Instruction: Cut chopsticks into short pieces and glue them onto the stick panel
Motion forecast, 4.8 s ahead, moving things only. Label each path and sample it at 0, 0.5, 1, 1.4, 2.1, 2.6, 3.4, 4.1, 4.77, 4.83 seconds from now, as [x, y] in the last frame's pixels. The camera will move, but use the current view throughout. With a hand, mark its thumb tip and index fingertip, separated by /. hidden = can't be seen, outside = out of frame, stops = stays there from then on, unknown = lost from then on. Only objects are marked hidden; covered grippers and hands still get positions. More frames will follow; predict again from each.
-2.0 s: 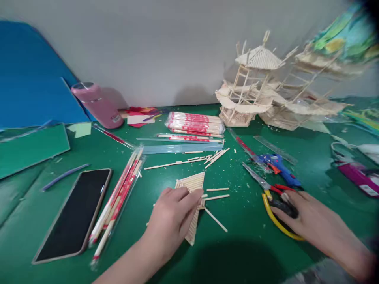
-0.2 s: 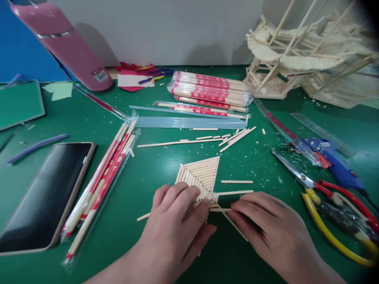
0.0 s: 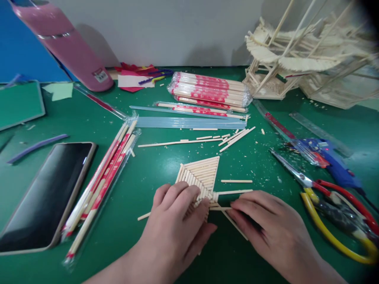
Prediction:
short wooden chopstick length: [226, 209] [227, 208] [225, 207] [225, 207] [224, 206] [221, 207] [220, 207] [258, 229] hidden hidden
left hand: [208, 219]/[211, 208] [208, 219]/[211, 208] [208, 217]/[212, 207] [208, 217]/[213, 207] [208, 217]/[213, 205] [208, 220]/[214, 209] [209, 218]/[213, 208] [247, 247]/[258, 214] [297, 239]/[296, 207] [296, 237]/[293, 204]
right hand: [236, 212]/[230, 209] [236, 211]/[228, 207] [233, 207]/[227, 207] [234, 207]/[228, 209] [231, 207]/[229, 209] [229, 209]/[224, 210] [229, 208]/[225, 212] [271, 236]/[266, 249] unknown

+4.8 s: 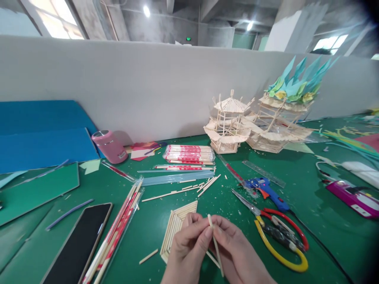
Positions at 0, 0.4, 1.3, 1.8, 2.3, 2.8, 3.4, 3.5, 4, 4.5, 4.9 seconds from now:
short wooden chopstick length: [216, 245] [205, 240] [184, 183] [193, 188] [197, 196] [199, 200] [199, 200] [195, 195] [201, 203] [190, 190] [193, 197]
red and yellow handled scissors: [266, 220] [266, 220] [267, 221] [267, 223] [225, 215] [202, 213] [203, 212] [198, 211] [211, 213] [224, 218] [234, 222]
left hand: [211, 232]/[214, 219] [207, 228]/[211, 223] [184, 189]/[189, 189] [194, 193]/[200, 196] [199, 198]/[206, 201] [200, 204]/[209, 202] [199, 203]/[207, 204] [196, 200]/[205, 201] [199, 202]/[210, 209] [189, 192]/[193, 210] [192, 198]/[200, 207]
right hand: [216, 227]/[206, 229] [208, 226]/[207, 226] [284, 244]/[277, 219] [281, 242]/[268, 221] [220, 227]/[222, 206] [216, 221]/[209, 211] [222, 226]/[214, 215] [227, 221]/[222, 202] [207, 223]/[211, 202] unknown

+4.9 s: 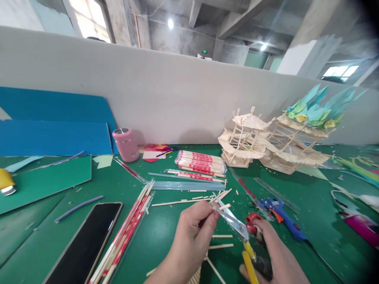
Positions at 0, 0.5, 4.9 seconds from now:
short wooden chopstick length: [218, 210] [219, 210] [227, 224]
left hand: [219, 211]/[226, 223] [218, 213]/[225, 225] [227, 224]/[231, 241]
right hand: [243, 260]/[250, 222] [248, 268]/[248, 226] unknown

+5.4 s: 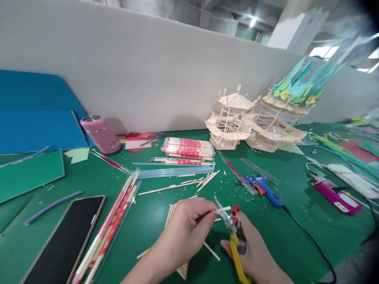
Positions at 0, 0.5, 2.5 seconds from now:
short wooden chopstick length: [217, 211] [213, 204] [208, 201]
left hand: [216, 211]/[223, 226] [213, 205]/[218, 220] [212, 201]/[213, 217]

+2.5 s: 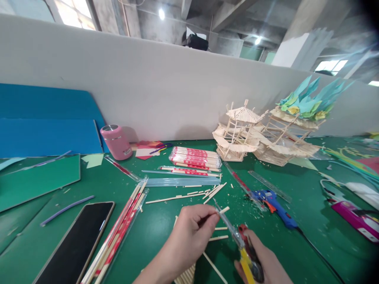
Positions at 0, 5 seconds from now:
short wooden chopstick length: [217, 215] [223, 208]
left hand: [221, 214]/[223, 232] [217, 238]/[226, 237]

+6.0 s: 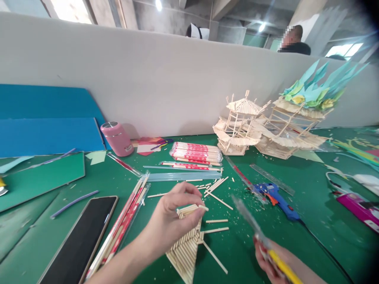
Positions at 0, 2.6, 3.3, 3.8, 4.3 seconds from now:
small chopstick tip piece: [203, 207] [221, 214] [203, 235] [210, 279] [209, 260]
red and yellow handled scissors: [266, 248] [251, 238] [270, 233] [260, 233] [260, 233]
left hand: [206, 213]/[212, 213] [220, 213]/[227, 223] [203, 239]/[208, 250] [208, 275]/outside [193, 252]/[194, 272]
right hand: [262, 248]/[254, 249] [239, 249]/[245, 241] [277, 245]/[277, 226] [211, 281]/[206, 279] [213, 265]/[203, 259]

